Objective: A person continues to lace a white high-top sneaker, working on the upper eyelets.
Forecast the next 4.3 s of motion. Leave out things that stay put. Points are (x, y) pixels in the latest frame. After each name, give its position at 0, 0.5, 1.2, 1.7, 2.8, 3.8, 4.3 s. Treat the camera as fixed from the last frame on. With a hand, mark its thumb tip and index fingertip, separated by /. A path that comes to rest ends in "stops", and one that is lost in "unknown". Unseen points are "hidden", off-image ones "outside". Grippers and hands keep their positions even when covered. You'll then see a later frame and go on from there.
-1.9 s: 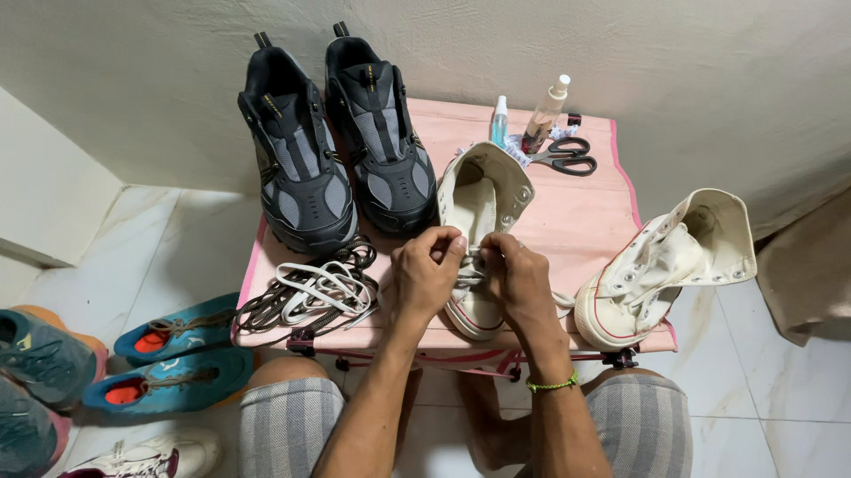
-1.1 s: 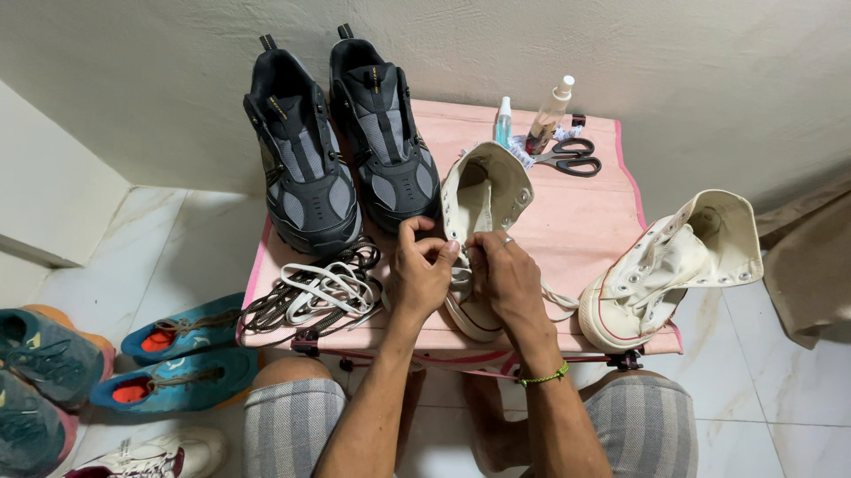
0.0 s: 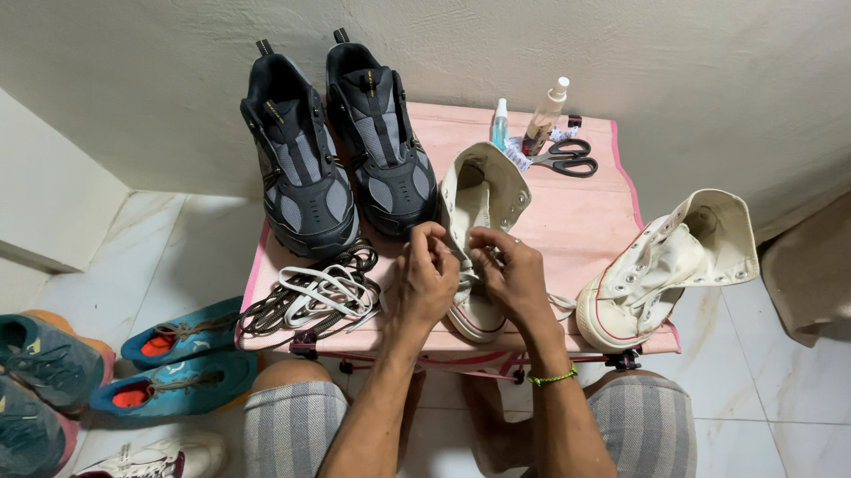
left hand: (446, 254)/(442, 233) (415, 237)/(425, 236) (446, 254)/(443, 251) (441, 248)/(438, 245) (381, 238)/(384, 220) (445, 241)/(435, 246) (452, 249)/(447, 255)
right hand: (471, 249)/(467, 236) (487, 254)/(502, 242) (467, 262)/(472, 262) (488, 264)/(490, 263) (539, 242)/(550, 225) (503, 259)/(509, 255) (500, 254)/(506, 247)

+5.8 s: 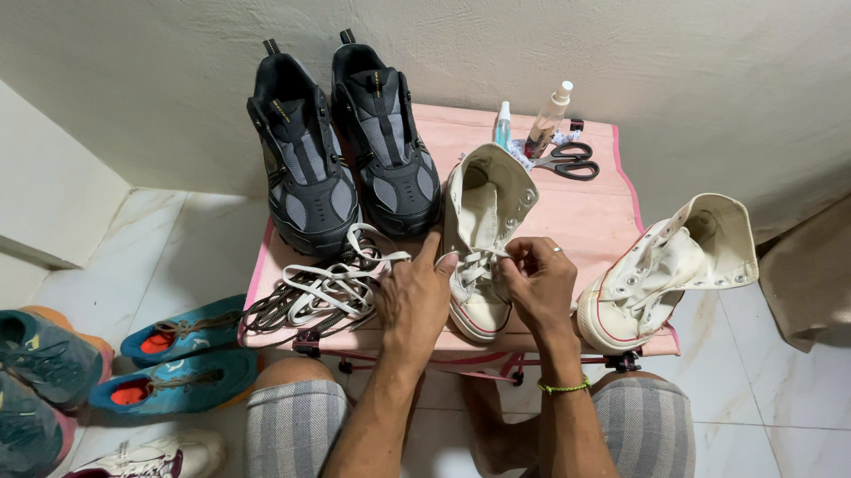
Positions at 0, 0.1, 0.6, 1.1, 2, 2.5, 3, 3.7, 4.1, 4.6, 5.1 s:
left hand: (450, 254)/(433, 237) (447, 254)/(428, 240) (452, 253)/(446, 257) (453, 245)/(448, 263) (454, 256)/(451, 254) (460, 249)/(450, 246) (455, 250)/(452, 250) (457, 253)/(445, 237) (446, 247)/(443, 230) (453, 246)/(464, 236) (432, 227)/(435, 221)
right hand: (507, 259)/(510, 250) (504, 260)/(510, 249) (502, 251)/(504, 249) (497, 248)/(493, 249) (494, 259)/(491, 246) (522, 249)/(512, 235) (497, 248)/(494, 248) (490, 262)/(492, 242) (510, 247)/(500, 241) (516, 250)/(516, 247) (517, 245)/(521, 237)

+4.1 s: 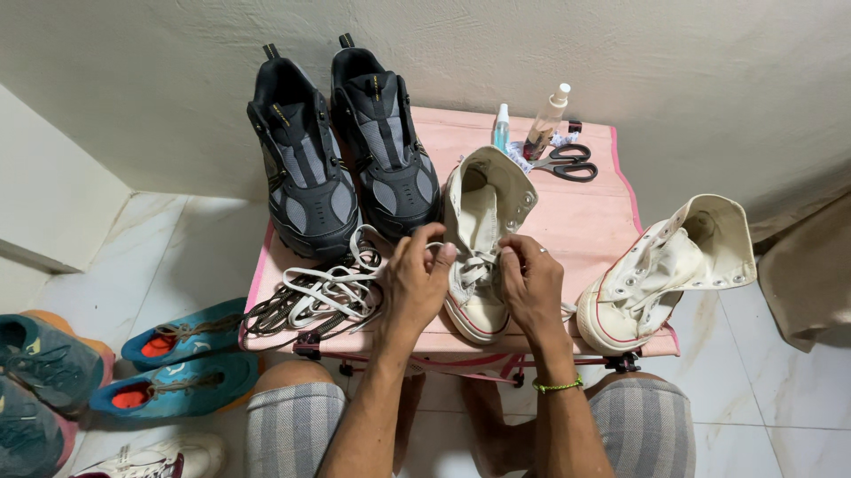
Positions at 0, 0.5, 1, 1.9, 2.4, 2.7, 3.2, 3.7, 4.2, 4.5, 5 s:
white shoelace: (476, 267) (481, 265) (477, 263) (482, 265) (497, 264) (496, 261) (494, 260) (477, 264) (490, 252) (479, 265) (469, 268)
left hand: (446, 248)/(444, 231) (453, 247)/(464, 237) (433, 228)/(435, 222) (465, 258)/(467, 259) (468, 265)/(468, 254) (453, 243)/(454, 266) (466, 252)/(457, 258) (465, 252)/(464, 261) (413, 222)/(425, 258) (427, 227)/(434, 264) (440, 235)/(442, 272)
right hand: (510, 249)/(501, 243) (516, 252)/(516, 249) (517, 246)/(520, 238) (514, 259)/(515, 243) (561, 239)/(573, 228) (565, 236)/(574, 228) (563, 234)/(564, 224) (470, 270)/(469, 262) (589, 227)/(588, 234) (519, 245)/(539, 222) (479, 267)/(473, 270)

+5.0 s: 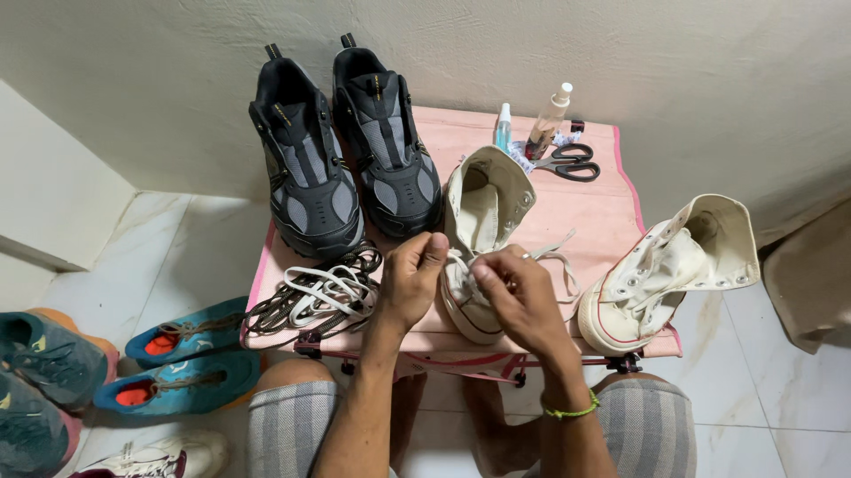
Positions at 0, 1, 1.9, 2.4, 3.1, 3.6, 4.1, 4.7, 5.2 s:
white shoelace: (468, 267) (481, 267) (484, 260) (482, 257) (483, 254) (480, 262) (478, 258) (490, 258) (502, 255)
left hand: (439, 234)/(441, 271) (482, 262)/(479, 282) (451, 237)/(456, 262) (445, 244)/(450, 258) (441, 251)/(433, 250) (482, 269)/(467, 230) (452, 248)/(445, 224) (483, 256)/(480, 230) (496, 240)/(494, 234)
right hand: (478, 266)/(471, 269) (481, 282)/(480, 271) (515, 244)/(506, 259) (517, 233)/(515, 244) (539, 228)/(529, 240) (501, 238)/(493, 249) (498, 240)/(488, 246) (511, 249)/(516, 247) (537, 218)/(527, 226)

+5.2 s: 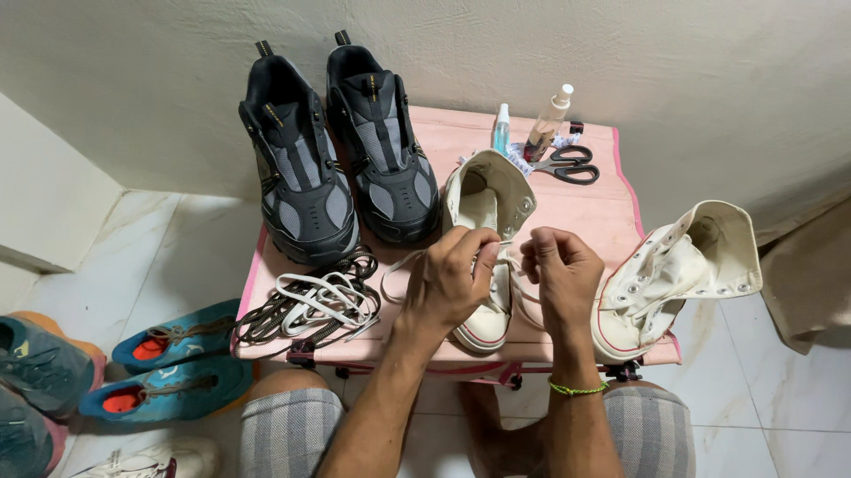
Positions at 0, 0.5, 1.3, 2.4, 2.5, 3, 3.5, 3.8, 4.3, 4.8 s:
white shoelace: (504, 263) (499, 259) (502, 251) (497, 253) (497, 252) (490, 260) (482, 259) stops
left hand: (499, 248)/(497, 241) (498, 246)/(502, 239) (495, 247)/(503, 236) (505, 250)/(502, 231) (505, 254)/(503, 230) (486, 249)/(487, 234) (438, 237)/(441, 234) (449, 252)/(439, 225) (415, 221)/(414, 221) (437, 241)/(424, 225)
right hand: (540, 225)/(530, 233) (507, 240)/(509, 235) (509, 243)/(506, 238) (511, 248)/(507, 253) (519, 247)/(515, 256) (511, 251)/(524, 228) (549, 247)/(576, 215) (525, 248)/(521, 247) (521, 246)/(518, 243) (522, 242)/(522, 236)

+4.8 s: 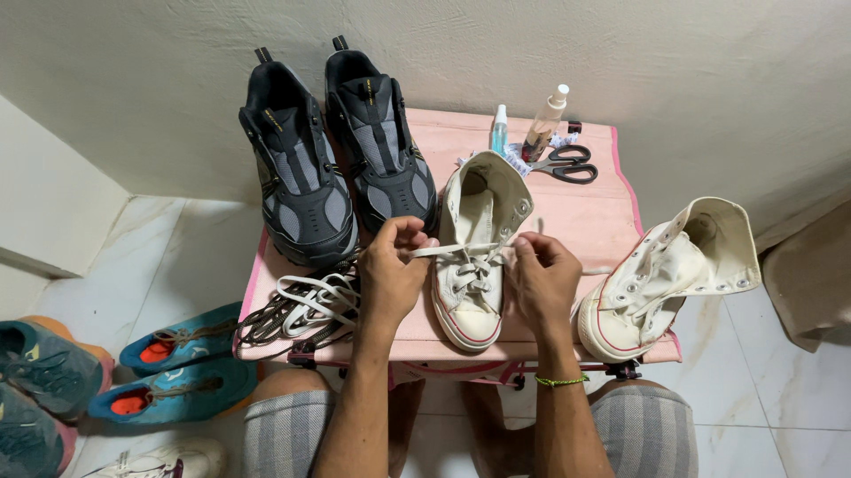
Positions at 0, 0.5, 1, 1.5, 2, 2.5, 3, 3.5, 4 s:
left hand: (433, 242)/(420, 227) (438, 248)/(431, 232) (455, 255)/(449, 240) (468, 254)/(461, 245) (448, 263)/(445, 249) (470, 260)/(471, 247) (477, 257)/(477, 245) (471, 254)/(467, 251) (431, 239)/(450, 227)
right hand: (518, 242)/(518, 236) (507, 244)/(508, 248) (514, 239)/(521, 237) (525, 232)/(546, 248) (510, 235)/(509, 246) (509, 240)/(517, 238) (516, 233)/(530, 233) (506, 240)/(514, 234) (538, 232)/(539, 229)

